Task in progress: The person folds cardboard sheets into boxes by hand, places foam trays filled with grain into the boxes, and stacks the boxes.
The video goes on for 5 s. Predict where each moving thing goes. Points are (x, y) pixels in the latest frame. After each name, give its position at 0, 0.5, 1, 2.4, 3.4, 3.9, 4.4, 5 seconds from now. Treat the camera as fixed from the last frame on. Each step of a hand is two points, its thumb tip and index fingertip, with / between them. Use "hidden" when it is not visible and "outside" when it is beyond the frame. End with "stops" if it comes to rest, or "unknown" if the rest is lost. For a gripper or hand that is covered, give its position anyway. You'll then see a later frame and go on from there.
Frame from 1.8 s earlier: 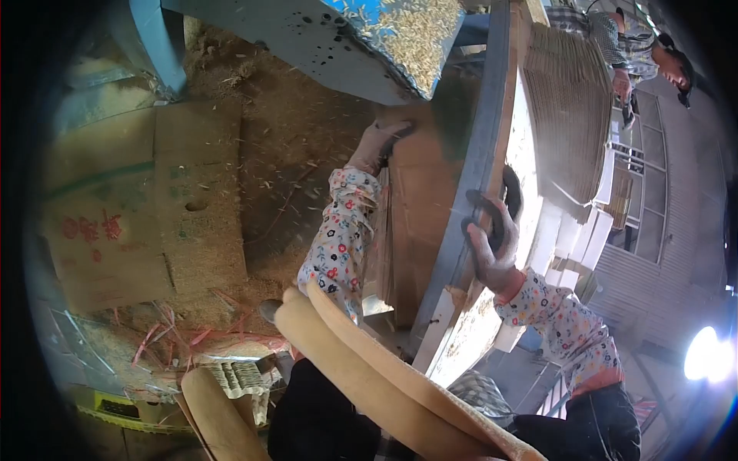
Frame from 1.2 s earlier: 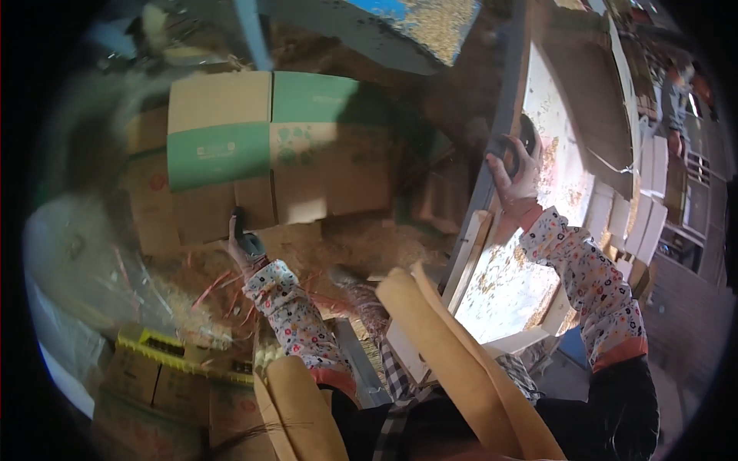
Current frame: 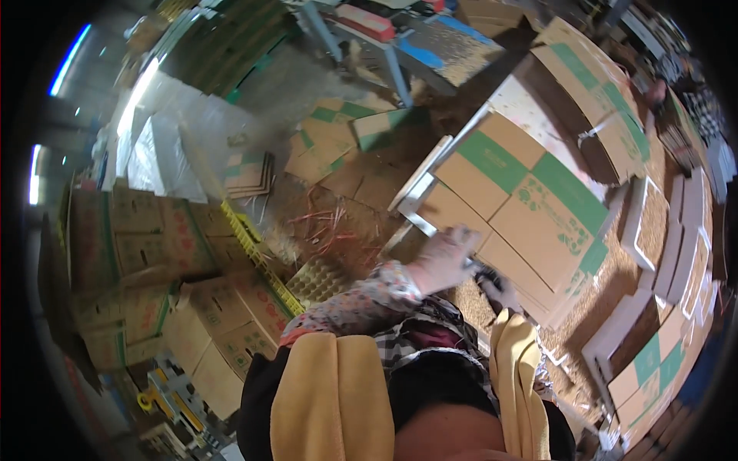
flattened green-printed carton: (515, 216) (549, 175) stops
loose stack of flattened green-printed cartons: (325, 141) (325, 141) (325, 141) (277, 136) (506, 200) (508, 207) (493, 227) (493, 227)
thick bundle of flattened green-printed cartons: (588, 101) (588, 101) (588, 101) (588, 101) (588, 101) (588, 101) (588, 101) (582, 121)
left hand: (474, 269)/(474, 238) (309, 189)/(305, 186) (316, 186)/(313, 191) (260, 182)/(278, 172) (450, 139)/(452, 136) (452, 147)/(450, 131) (477, 80)/(476, 81) (481, 58)/(482, 63)
right hand: (481, 278)/(481, 264) (367, 112)/(371, 103) (393, 132)/(389, 124) (286, 123)/(298, 114) (564, 297)/(568, 300) (544, 272)/(554, 275) (599, 241)/(593, 247) (626, 186)/(613, 179)

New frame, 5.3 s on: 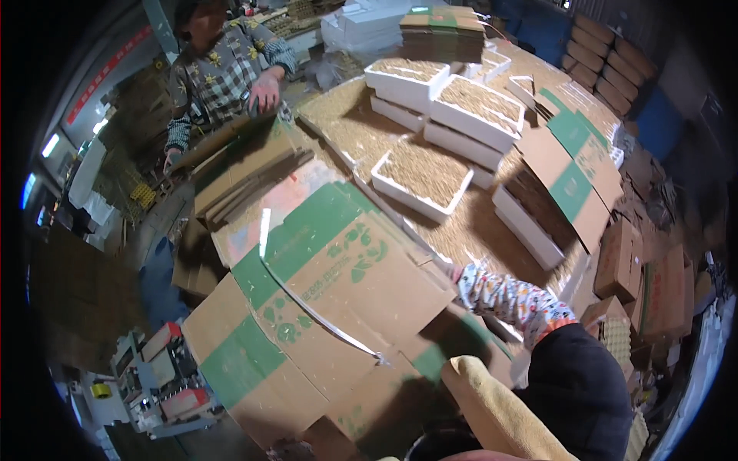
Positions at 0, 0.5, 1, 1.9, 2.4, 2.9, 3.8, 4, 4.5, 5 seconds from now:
thick bundle of flattened green-printed cartons: (317, 305) (427, 422) (441, 416) (459, 397) (459, 397) (459, 397) hidden hidden hidden hidden
green-printed cardboard box: hidden (426, 419) (446, 422) (541, 451) (509, 389) hidden hidden hidden hidden hidden
left hand: (259, 373)/(268, 373) (347, 458)/(310, 448) outside outside (446, 422)/(435, 398) (622, 287)/(618, 268) (650, 155)/(646, 149) (644, 144)/(640, 138) (653, 135)/(652, 131) (652, 150)/(649, 143)
right hand: (424, 235)/(410, 244) (499, 379)/(497, 346) (578, 378)/(573, 370) (589, 345)/(599, 288) (569, 372)/(568, 341) (640, 272)/(634, 260) (661, 196)/(658, 199) (661, 165)/(659, 168) (657, 210)/(656, 213) (659, 152)/(659, 156)

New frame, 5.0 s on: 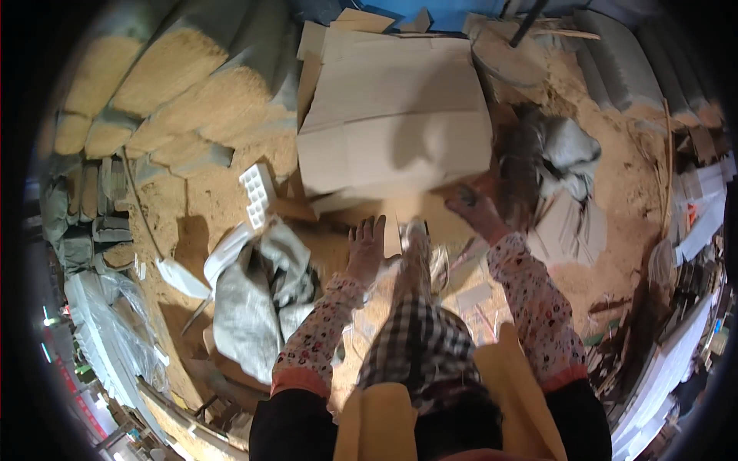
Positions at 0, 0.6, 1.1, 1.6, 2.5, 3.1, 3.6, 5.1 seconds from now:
stack of long creased cardboard sheets: (386, 150) (375, 143) (381, 141) (389, 144) (389, 149) (393, 162) (370, 171) (374, 199)
stack of small cardboard pads: hidden hidden (465, 151) (493, 268) (471, 148) (452, 171) (433, 195) (456, 266)
left hand: (397, 257)/(377, 218) (412, 129)/(396, 111) (431, 131)/(417, 119) (427, 126)/(412, 113) (425, 158)/(411, 144) (409, 141)/(398, 127) (398, 189)/(390, 168) (369, 222)/(360, 213)
right hand: (450, 207)/(460, 193) (435, 105)/(440, 89) (459, 139)/(457, 127) (490, 207)/(486, 207) (469, 137)/(465, 125) (464, 202)/(454, 189) (428, 179)/(419, 163) (456, 244)/(452, 236)

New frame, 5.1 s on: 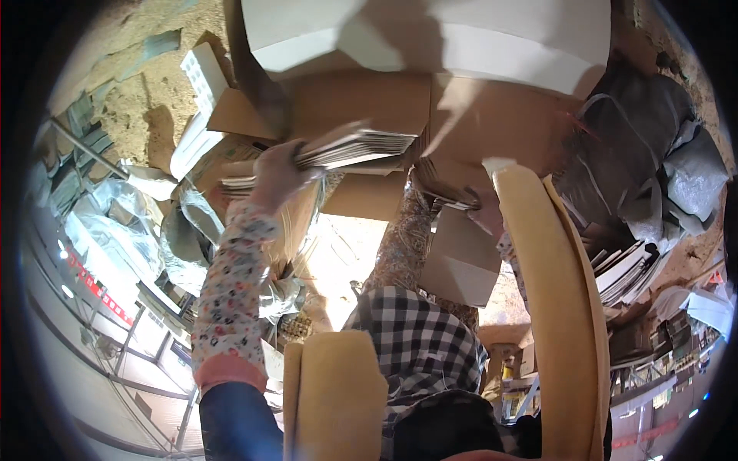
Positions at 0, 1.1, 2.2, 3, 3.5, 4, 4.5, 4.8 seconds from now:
stack of long creased cardboard sheets: (317, 161) (326, 180) (276, 226) (292, 435) (309, 432) (274, 423) (271, 408) (264, 416)
stack of small cardboard pads: (461, 248) (583, 231) (476, 318) (223, 355) (231, 369) (232, 387) stops
left hand: (326, 169)/(314, 148) (370, 180)/(363, 158) (279, 277)/(266, 251) (315, 433)/(316, 431) (333, 434)/(335, 432) (294, 428)/(295, 425) (281, 417)/(279, 412) (272, 415)/(271, 416)
right hand: (475, 213)/(475, 193) (584, 312)/(610, 285) (548, 365)/(554, 342) (214, 403)/(211, 391) (222, 396)/(222, 394) (246, 406)/(254, 401) (250, 399)/(252, 395) (250, 410)/(246, 405)

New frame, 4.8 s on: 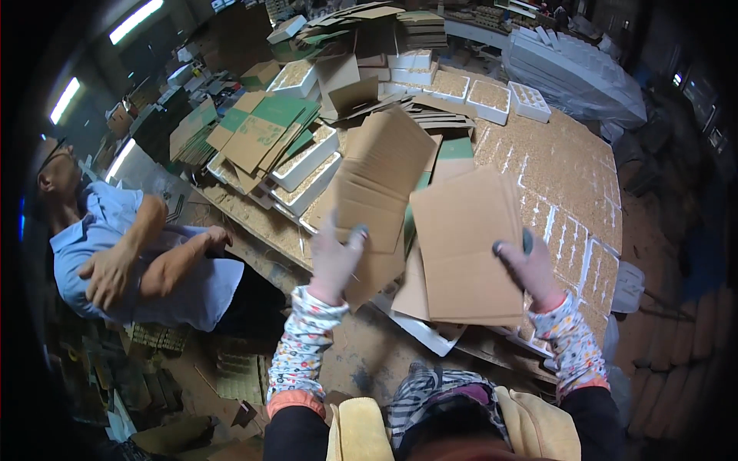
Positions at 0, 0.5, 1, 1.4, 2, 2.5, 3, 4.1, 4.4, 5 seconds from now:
stack of long creased cardboard sheets: (378, 196) (363, 98) stops
stack of plain cardboard sheets: hidden hidden outside outside (592, 459) outside outside hidden outside (584, 355)
small plain cardboard sheet: (467, 248) (437, 279) stops
left hand: (363, 231)/(348, 210) (472, 258)/(468, 237) (571, 456)/(585, 443) outside outside (639, 424)/(642, 418) (588, 459)/(591, 458) unknown
right hand: (503, 244)/(507, 233) (481, 340)/(483, 319) outside outside outside outside outside unknown

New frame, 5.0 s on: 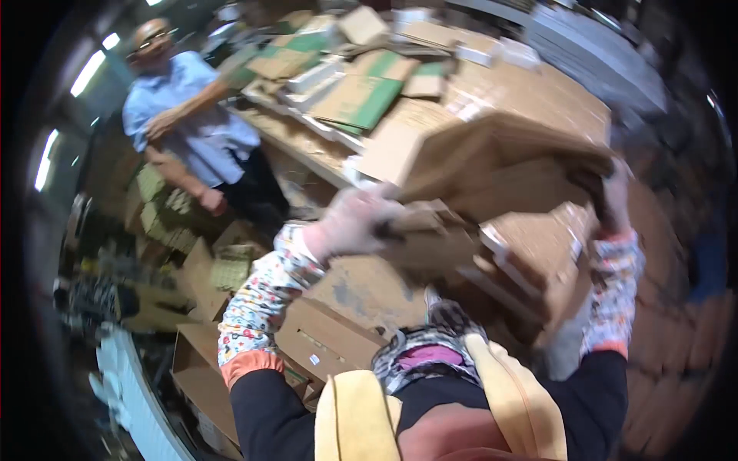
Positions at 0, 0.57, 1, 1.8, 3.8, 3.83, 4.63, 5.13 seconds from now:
stack of plain cardboard sheets: (496, 184) (416, 81) (404, 115) (431, 131) (455, 40) stops
small plain cardboard sheet: (398, 138) (398, 138) (398, 138) (398, 138) (401, 134) (407, 142) (400, 136) (392, 165)
pile of flattened green-printed cartons: (288, 55) (288, 55) (288, 55) (288, 55) (304, 46) (306, 44) (515, 136) (515, 136)
left hand: (400, 240)/(410, 214) (348, 85)/(354, 68) (350, 62)/(361, 50) (393, 78)/(395, 67) (288, 66)/(294, 66) (290, 66)/(297, 67) (415, 133)/(410, 110) (363, 156)/(365, 158)
right hand: (577, 175)/(575, 154) (459, 72)/(466, 53) (425, 92)/(433, 83) (406, 85)/(419, 77) (402, 138)/(426, 126) (413, 150)/(439, 140) (393, 166)/(412, 156) (409, 160)/(428, 156)

